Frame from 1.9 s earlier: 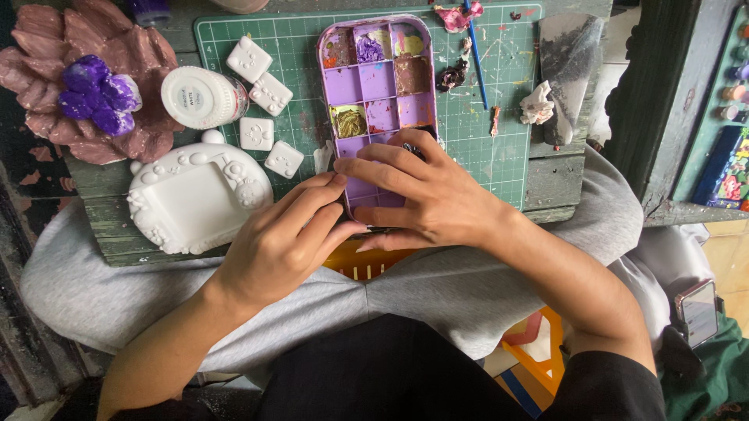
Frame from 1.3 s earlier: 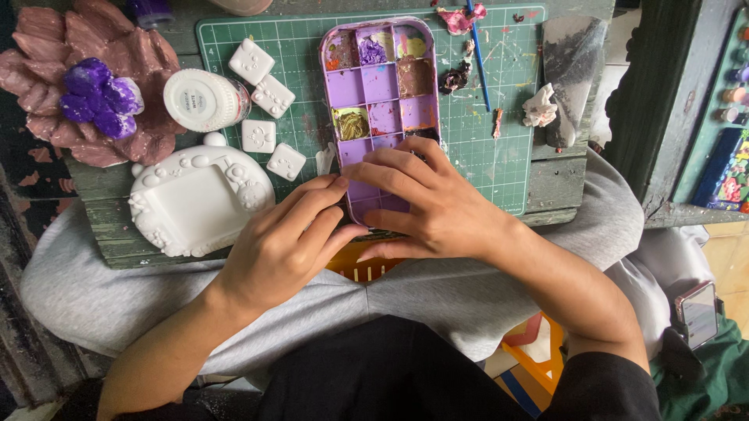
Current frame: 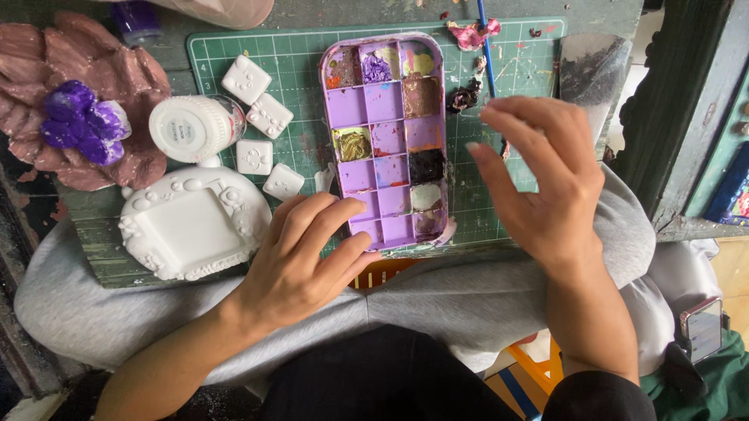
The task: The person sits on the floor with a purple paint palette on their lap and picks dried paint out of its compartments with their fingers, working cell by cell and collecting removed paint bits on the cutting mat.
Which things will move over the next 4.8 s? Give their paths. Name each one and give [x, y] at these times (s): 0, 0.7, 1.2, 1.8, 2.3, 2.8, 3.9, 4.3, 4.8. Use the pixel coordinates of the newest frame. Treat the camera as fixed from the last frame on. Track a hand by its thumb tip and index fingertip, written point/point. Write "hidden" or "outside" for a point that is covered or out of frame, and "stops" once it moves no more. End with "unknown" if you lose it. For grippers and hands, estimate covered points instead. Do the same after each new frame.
purple paint palette: [387, 143] [387, 148] [390, 145] [392, 168] [372, 155] [369, 153] [375, 147] stops
left hand: [372, 260]/[363, 237] [364, 256]/[367, 237] [360, 257]/[362, 237] [386, 282]/[365, 267] [389, 265]/[373, 223] [391, 260]/[377, 198] [386, 253]/[375, 192] stops
right hand: [472, 152]/[478, 119] [420, 215]/[415, 191] [445, 198]/[468, 174] [459, 226]/[473, 199] [427, 231]/[420, 204] [406, 228]/[397, 200] [401, 221]/[394, 195] [404, 216]/[401, 189] [403, 219]/[402, 200]

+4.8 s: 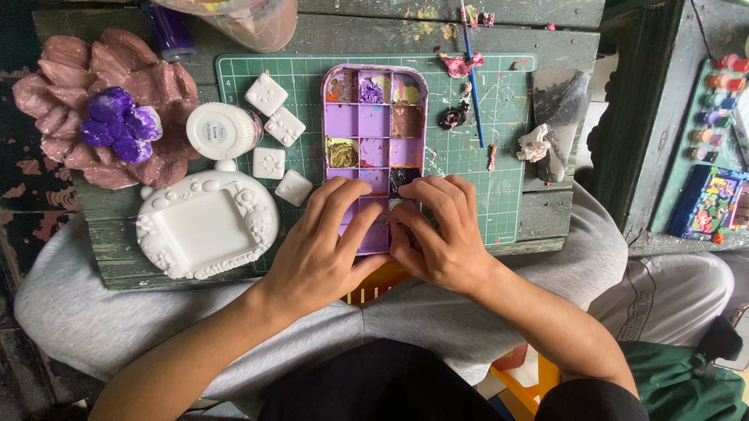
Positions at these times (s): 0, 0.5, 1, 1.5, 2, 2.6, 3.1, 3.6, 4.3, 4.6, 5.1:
left hand: [380, 263]/[375, 206] [378, 264]/[373, 221] [381, 262]/[375, 215] [383, 263]/[375, 211] [380, 262]/[374, 212] [379, 261]/[375, 207] [378, 260]/[371, 208] [380, 261]/[379, 222] [383, 261]/[377, 226] [382, 260]/[373, 230] [384, 261]/[371, 231]
right hand: [399, 229]/[398, 209] [400, 233]/[399, 213] [389, 232]/[395, 216] [410, 217]/[418, 205] [397, 225]/[390, 206] [392, 224]/[394, 204] [401, 227]/[402, 207] [424, 224]/[426, 207] [403, 224]/[399, 202] [399, 225]/[397, 203] [410, 216]/[412, 203]

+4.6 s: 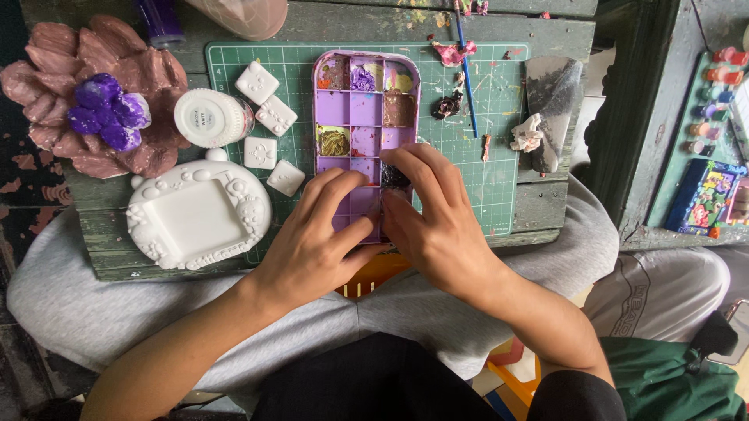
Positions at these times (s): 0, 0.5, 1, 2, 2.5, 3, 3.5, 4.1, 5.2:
left hand: [376, 253]/[367, 222] [378, 253]/[365, 223] [379, 254]/[368, 225] [379, 252]/[380, 241] [391, 258]/[391, 221] [391, 253]/[383, 210] [384, 250]/[367, 221] [389, 251]/[361, 226] [391, 249]/[364, 222]
right hand: [393, 217]/[390, 195] [404, 208]/[406, 195] [412, 218]/[414, 205] [408, 244]/[387, 243] [423, 224]/[413, 222] [480, 128]/[504, 128] [389, 240]/[401, 190] [383, 229]/[400, 191] [403, 212]/[404, 193]

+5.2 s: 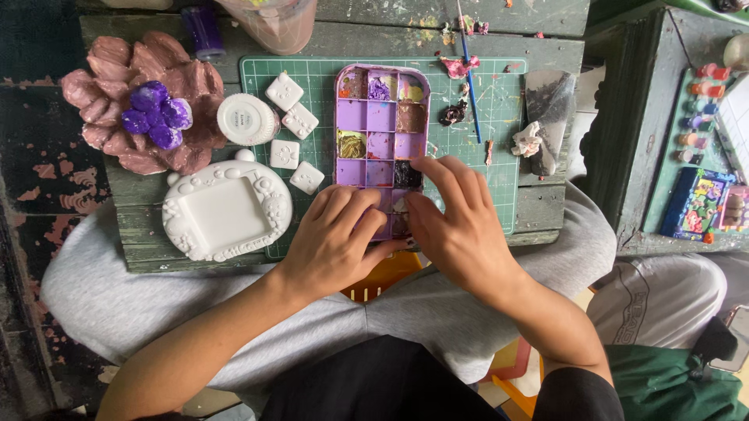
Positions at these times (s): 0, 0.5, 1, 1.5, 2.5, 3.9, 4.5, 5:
left hand: [401, 248]/[376, 222] [402, 249]/[382, 219] [403, 249]/[391, 197] [403, 248]/[392, 202] [403, 247]/[394, 205] [421, 254]/[413, 194] stops
right hand: [413, 212]/[414, 193] [409, 210]/[412, 197] [424, 211]/[418, 192] [414, 214]/[417, 182] [418, 214]/[414, 190] [434, 180]/[441, 160] [430, 179]/[437, 153] [429, 178]/[438, 153]

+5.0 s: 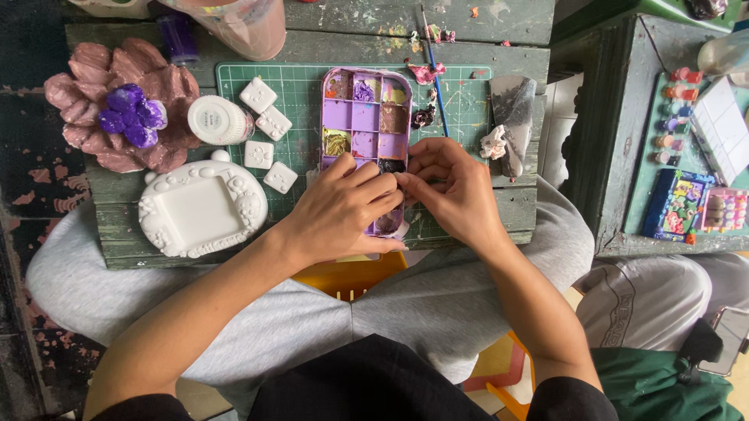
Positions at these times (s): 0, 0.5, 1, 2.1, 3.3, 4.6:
purple paint palette: [364, 152] [363, 150] [354, 186] [350, 185] [358, 183] [357, 182]
left hand: [397, 248]/[393, 197] [402, 250]/[394, 200] [404, 275]/[386, 222] [384, 254]/[377, 224] [393, 261]/[370, 242] [392, 257]/[369, 241]
right hand: [405, 178]/[414, 155] [398, 171]/[407, 145] [388, 194]/[399, 162] [390, 225]/[386, 211] [400, 227]/[408, 221] [398, 225]/[397, 218]

